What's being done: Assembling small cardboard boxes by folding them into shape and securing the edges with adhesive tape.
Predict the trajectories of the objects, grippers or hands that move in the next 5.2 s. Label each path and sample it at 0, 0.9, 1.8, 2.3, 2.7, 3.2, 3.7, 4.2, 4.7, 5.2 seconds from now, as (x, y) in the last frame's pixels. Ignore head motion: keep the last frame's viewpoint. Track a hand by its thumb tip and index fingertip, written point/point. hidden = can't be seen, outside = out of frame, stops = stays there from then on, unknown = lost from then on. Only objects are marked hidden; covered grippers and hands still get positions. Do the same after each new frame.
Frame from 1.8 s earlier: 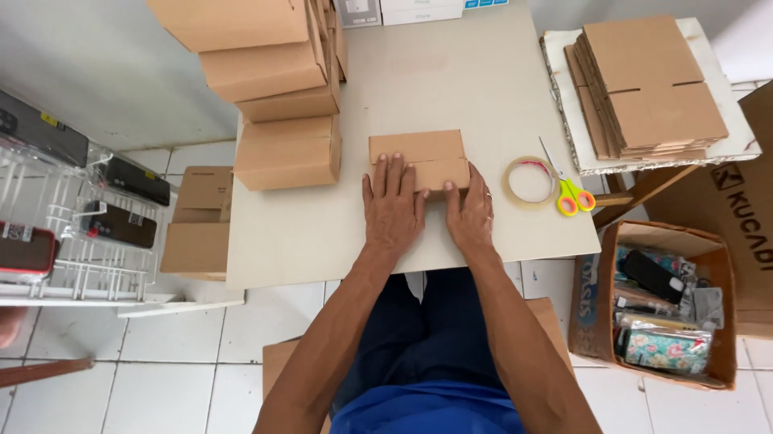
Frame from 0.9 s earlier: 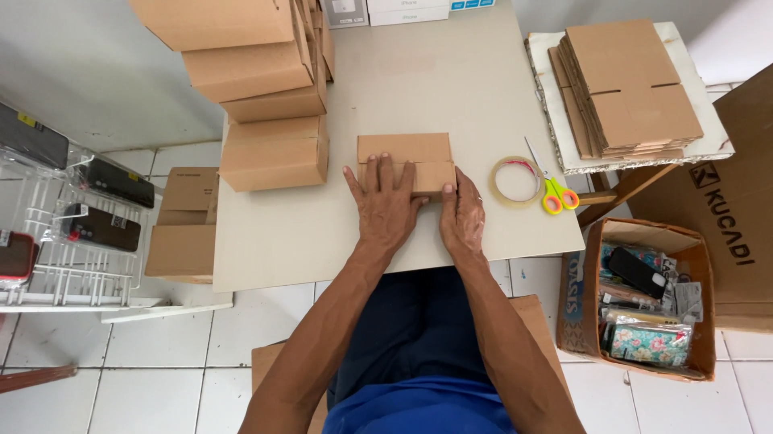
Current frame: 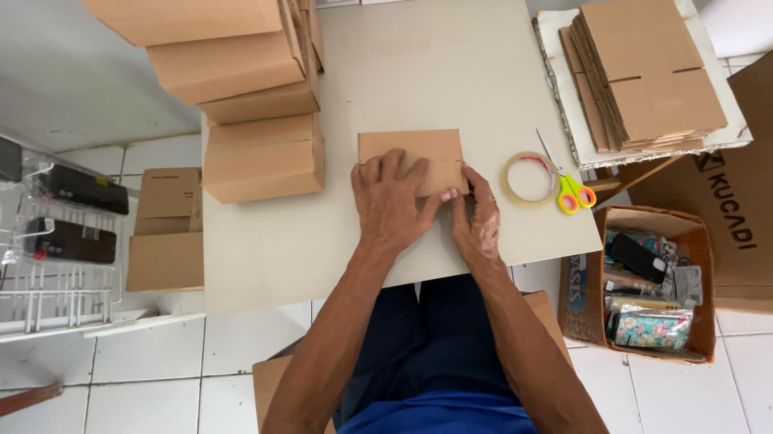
left hand: (442, 194)/(426, 166) (442, 195)/(442, 161) (442, 191)/(443, 164) (444, 197)/(440, 172) (417, 188)/(401, 172) (419, 188)/(389, 164) stops

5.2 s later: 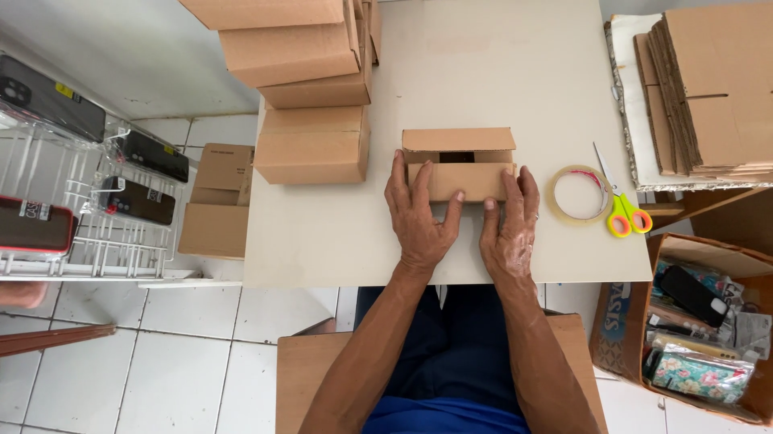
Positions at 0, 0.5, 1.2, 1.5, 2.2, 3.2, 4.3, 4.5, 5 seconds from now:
left hand: (461, 191)/(433, 163) (431, 186)/(390, 156) (433, 182)/(401, 150) (431, 184)/(413, 151) (431, 182)/(430, 158) (434, 184)/(430, 159) (476, 219)/(456, 180) (472, 219)/(455, 180) (471, 207)/(451, 173)
right hand: (490, 199)/(504, 170) (494, 201)/(531, 169) (506, 195)/(531, 168) (499, 191)/(521, 147) (497, 187)/(493, 164) (499, 165)/(506, 176) (487, 183)/(505, 165) (481, 186)/(503, 159) (548, 220)/(564, 202)

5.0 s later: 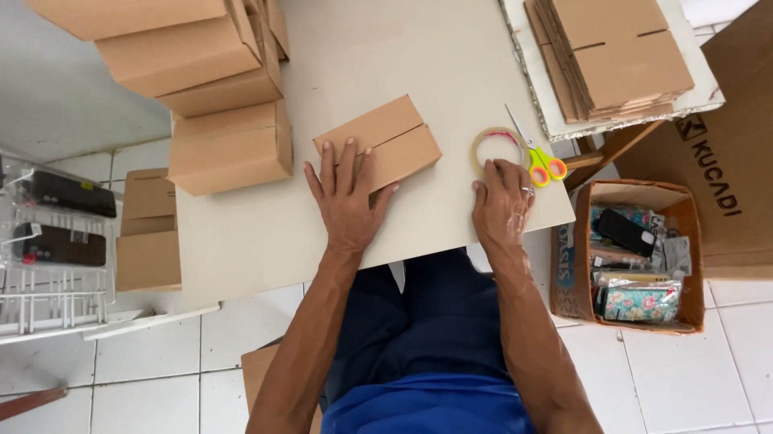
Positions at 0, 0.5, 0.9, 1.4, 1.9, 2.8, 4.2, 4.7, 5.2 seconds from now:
roll of clear adhesive tape: (499, 153) (496, 159) (451, 203) (397, 249) (387, 274) (407, 289) (421, 305) stops
left hand: (399, 182)/(371, 151) (391, 182)/(357, 149) (393, 228)/(356, 191) (405, 296)/(348, 204) (417, 305)/(384, 218) (431, 313)/(409, 244) (444, 319)/(434, 274) (441, 318)/(436, 269) (444, 318)/(438, 268)
right hand: (476, 183)/(487, 163) (487, 188)/(489, 180) (450, 238)/(454, 227) (413, 294)/(409, 282) (435, 267)/(424, 246) (427, 258)/(422, 264) (435, 250)/(430, 258) (430, 253)/(429, 261) (431, 256)/(429, 262)

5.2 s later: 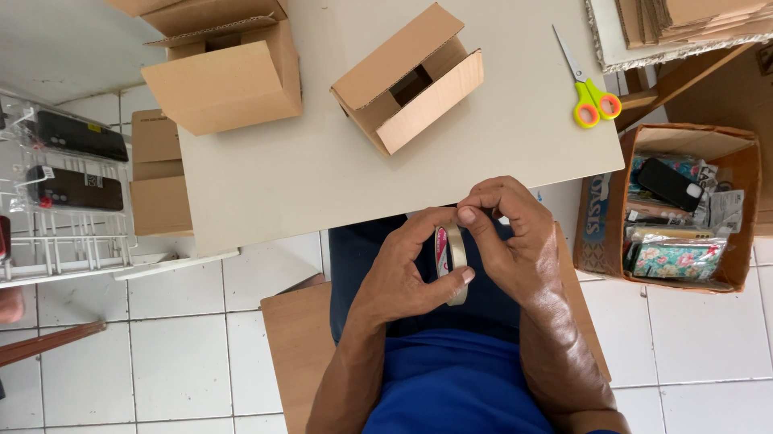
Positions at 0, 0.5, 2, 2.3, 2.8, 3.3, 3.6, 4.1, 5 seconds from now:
roll of clear adhesive tape: (451, 262) (451, 263) (422, 245) (420, 251) (409, 254) (426, 254) stops
yellow-green and orange scissors: (583, 86) (583, 86) (568, 100) (573, 98) (567, 99) (559, 147) (526, 200) (517, 221) (515, 227)
left hand: (473, 273)/(469, 219) (467, 273)/(468, 216) (425, 229)/(428, 193) (424, 233)/(424, 196) (409, 235)/(418, 198) (436, 241)/(432, 205) (436, 244)/(434, 207) stops
right hand: (461, 205)/(459, 212) (462, 197)/(463, 196) (600, 122)/(580, 110) (593, 120)/(593, 101) (594, 125)/(585, 102) (568, 184)/(559, 148) (552, 226)/(527, 192) (558, 240)/(523, 212) (552, 245)/(519, 224)

